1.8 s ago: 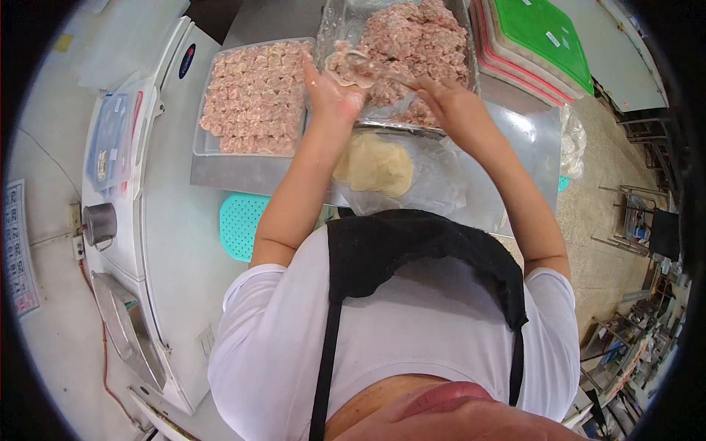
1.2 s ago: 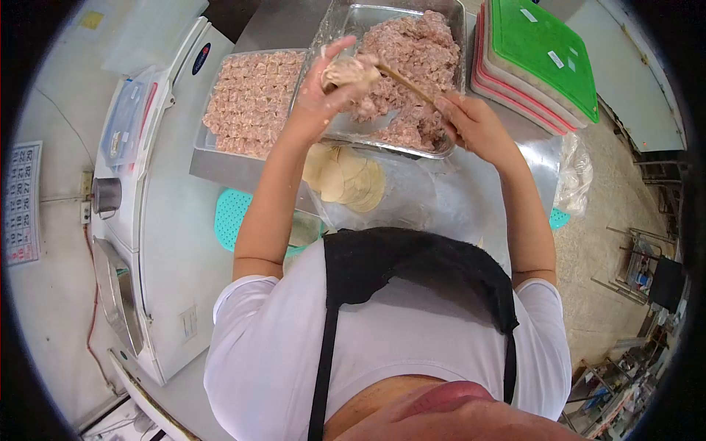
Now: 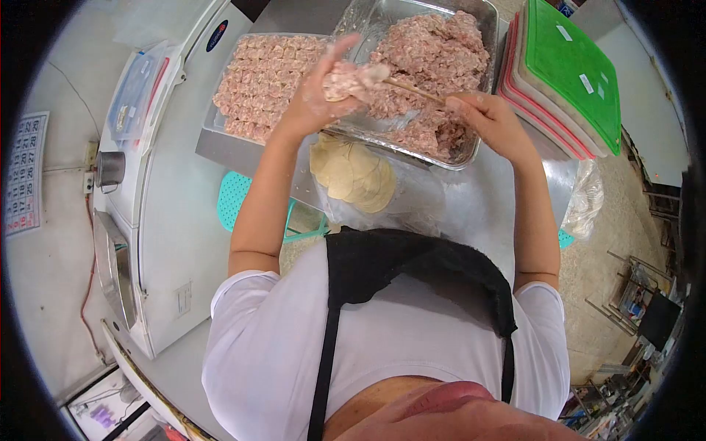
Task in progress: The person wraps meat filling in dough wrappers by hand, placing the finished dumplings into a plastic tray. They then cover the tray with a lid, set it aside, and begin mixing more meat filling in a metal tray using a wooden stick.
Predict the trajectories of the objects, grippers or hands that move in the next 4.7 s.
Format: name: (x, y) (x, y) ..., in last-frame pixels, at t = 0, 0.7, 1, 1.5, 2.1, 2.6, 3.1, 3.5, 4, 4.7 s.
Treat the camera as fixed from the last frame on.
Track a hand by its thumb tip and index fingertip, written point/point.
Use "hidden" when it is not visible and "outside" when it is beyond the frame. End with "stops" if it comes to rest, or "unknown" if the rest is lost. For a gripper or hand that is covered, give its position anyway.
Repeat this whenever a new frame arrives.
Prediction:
wooden stick: (415, 90) (449, 100) (409, 120) (457, 123) (303, 119) (274, 121) (354, 164) (330, 135) (406, 125) (394, 140)
round dough wrapper: (349, 82) (366, 94) (379, 101) (347, 99) (277, 110) (188, 111) (218, 116) (223, 118) hidden hidden
left hand: (360, 98)/(354, 53) (384, 103)/(383, 88) (389, 120)/(392, 93) (367, 122)/(367, 82) (282, 130)/(284, 92) (190, 123)/(190, 104) (218, 124)/(217, 93) (218, 118)/(221, 95) (220, 118)/(222, 90) (344, 183)/(347, 169)
right hand: (451, 106)/(446, 103) (471, 110)/(472, 102) (438, 137)/(431, 126) (477, 128)/(477, 120) (334, 140)/(340, 117) (284, 144)/(296, 133) (347, 188)/(352, 181) (329, 167)/(330, 162) (436, 128)/(452, 134) (423, 141)/(428, 139)

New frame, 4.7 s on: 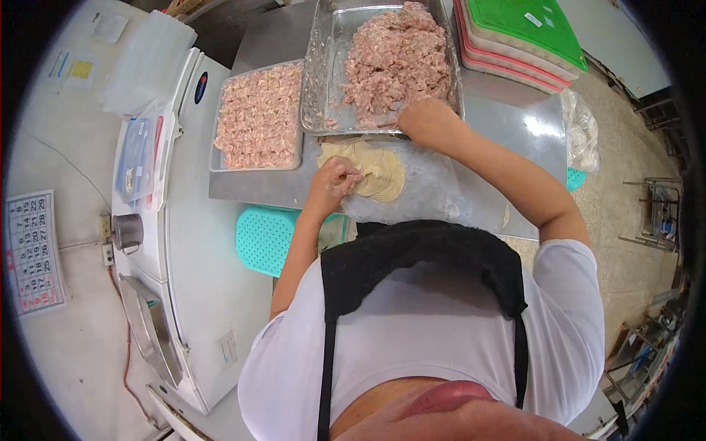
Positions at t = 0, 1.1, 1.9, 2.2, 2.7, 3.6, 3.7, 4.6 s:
wooden stick: (388, 123) (351, 124) (380, 110) (366, 87) (372, 90) (388, 65) (403, 88) (375, 82)
round dough wrapper: (366, 171) (323, 150) (319, 118) (324, 98) (325, 91) (321, 69) (298, 72) (336, 95)
round dough wrapper: hidden hidden (360, 131) (367, 167) (367, 167) hidden hidden hidden
left hand: (356, 176)/(355, 163) (313, 146)/(319, 138) (296, 109)/(313, 97) (286, 89)/(314, 77) (274, 85)/(317, 66) (347, 77)/(339, 68) (328, 71)/(316, 67) (355, 103)/(352, 79)
right hand: (414, 116)/(418, 114) (369, 124)/(376, 125) (379, 127)/(384, 130) (379, 100)/(380, 100) (397, 96)/(395, 84) (419, 66)/(416, 63) (410, 78)/(416, 79) (409, 79)/(403, 70)

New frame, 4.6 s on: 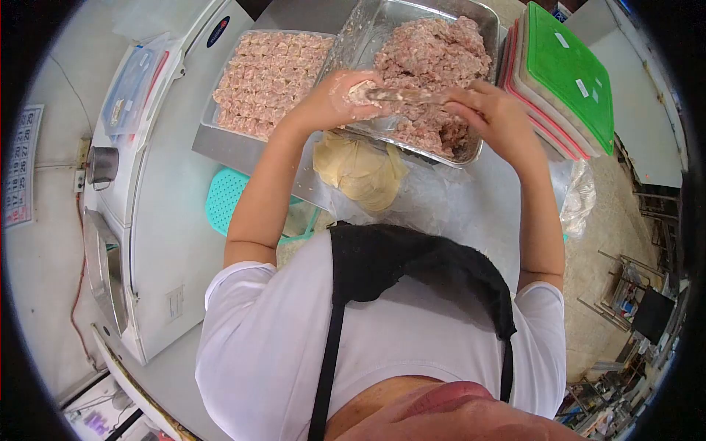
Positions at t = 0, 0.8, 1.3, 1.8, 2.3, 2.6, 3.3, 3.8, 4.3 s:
wooden stick: (410, 97) (283, 112) (345, 146) (339, 150) (329, 155) (332, 160) (301, 147) (298, 155) (291, 156)
round dough wrapper: (362, 94) (277, 103) (192, 113) (216, 105) (213, 106) (211, 108) (215, 100) stops
left hand: (379, 110)/(385, 83) (286, 123)/(289, 93) (195, 116)/(191, 95) (216, 108)/(213, 82) (211, 111)/(209, 89) (206, 113)/(206, 96) (212, 106)/(212, 88) (206, 105)/(208, 91) (207, 109)/(216, 90)
right hand: (448, 109)/(444, 95) (325, 131)/(328, 110) (347, 168)/(355, 161) (334, 180)/(344, 169) (326, 187)/(334, 177) (325, 191)/(336, 181) (291, 180)/(306, 171) (288, 191)/(302, 184) (285, 189)/(299, 180)

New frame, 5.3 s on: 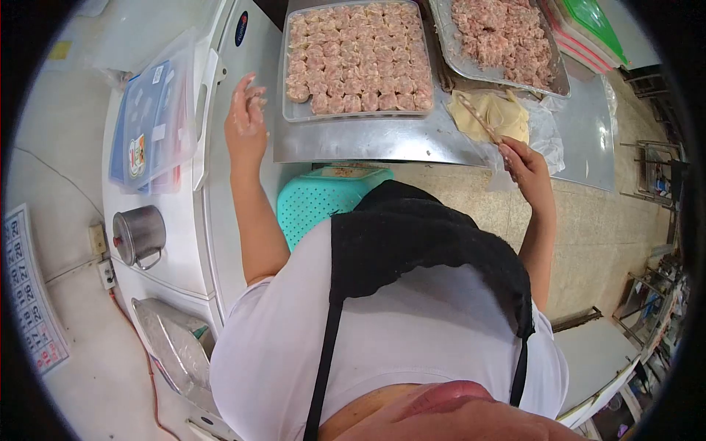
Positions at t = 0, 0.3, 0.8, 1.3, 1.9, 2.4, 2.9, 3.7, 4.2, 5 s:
wooden stick: (481, 121) (479, 109) (519, 94) (548, 102) (510, 99) (532, 106) (550, 65) (538, 79) (509, 76) (545, 71)
round dough wrapper: hidden hidden hidden hidden hidden hidden (534, 120) (530, 103) (493, 72) (504, 45)
left hand: (252, 97)/(253, 74) (234, 138)/(235, 115) (296, 103)/(291, 86) (319, 97)/(299, 82) (351, 109)/(349, 74) (437, 105)/(450, 86) (532, 123)/(533, 114) (523, 78)/(526, 79) (490, 58)/(488, 53) (497, 35)/(498, 24)
right hand: (502, 146)/(497, 140) (502, 136)/(497, 123) (544, 121)/(536, 109) (568, 129)/(561, 120) (532, 128)/(525, 117) (556, 131)/(548, 126) (567, 70)/(569, 73) (552, 77)/(550, 78) (528, 74)/(530, 79) (560, 77)/(559, 86)

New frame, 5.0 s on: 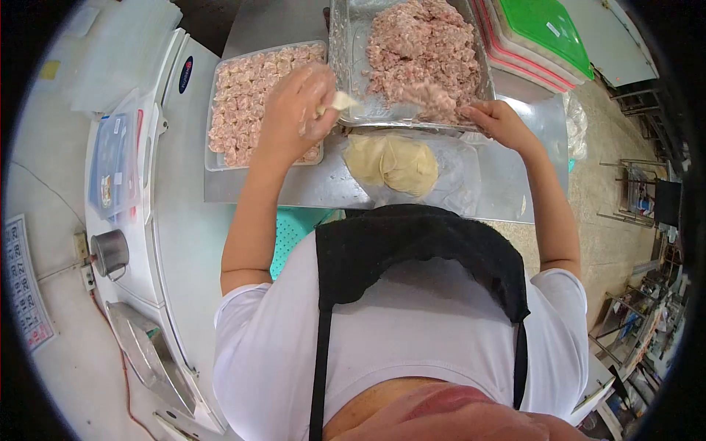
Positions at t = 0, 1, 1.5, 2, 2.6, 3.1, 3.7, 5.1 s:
wooden stick: (447, 105) (418, 82) (415, 78) (474, 92) (457, 92) (430, 91) (341, 107) (468, 107)
round dough wrapper: (338, 103) (411, 81) (393, 76) (439, 75) (400, 82) (393, 101) (223, 141) (212, 166)
left hand: (332, 92)/(327, 82) (371, 73)/(401, 55) (332, 59)/(373, 47) (452, 85)/(440, 43) (414, 91)/(395, 68) (415, 118)/(408, 89) (242, 150)/(230, 122) (191, 162)/(180, 145)
right hand: (464, 110)/(468, 119) (461, 104)/(450, 97) (468, 103)/(465, 89) (514, 100)/(501, 96) (476, 93)/(473, 86) (481, 120)/(473, 103) (354, 138)/(355, 119) (483, 117)/(479, 97)

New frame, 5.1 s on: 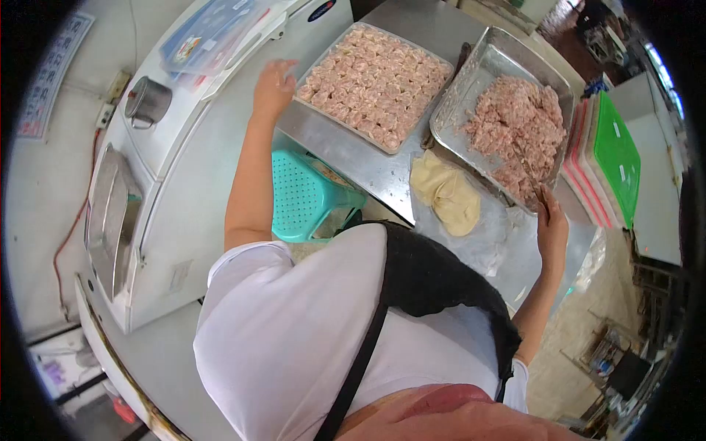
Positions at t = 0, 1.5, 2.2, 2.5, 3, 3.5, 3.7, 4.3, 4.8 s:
clear plastic dumpling tray: (373, 86) (373, 86) (373, 86) (373, 86) (373, 86) (373, 86) (373, 86) (369, 89) (367, 105)
clear plastic lid with label: (212, 35) (363, 58) (349, 77) (362, 83) (371, 102) (371, 88) (368, 82) (371, 85) (369, 99)
left hand: (292, 76)/(293, 56) (308, 68)/(314, 62) (311, 64)/(314, 55) (321, 50)/(323, 42) (361, 28)/(361, 27) (329, 43)/(332, 32) (305, 69)/(311, 56) (302, 70)/(310, 59) (282, 103)/(289, 89)
right hand: (541, 201)/(546, 185) (359, 83)/(353, 65) (327, 124)/(330, 96) (356, 91)/(366, 71) (430, 39)/(435, 57) (395, 70)/(408, 58) (380, 96)/(394, 81) (401, 126)/(419, 123) (434, 141)/(450, 110)

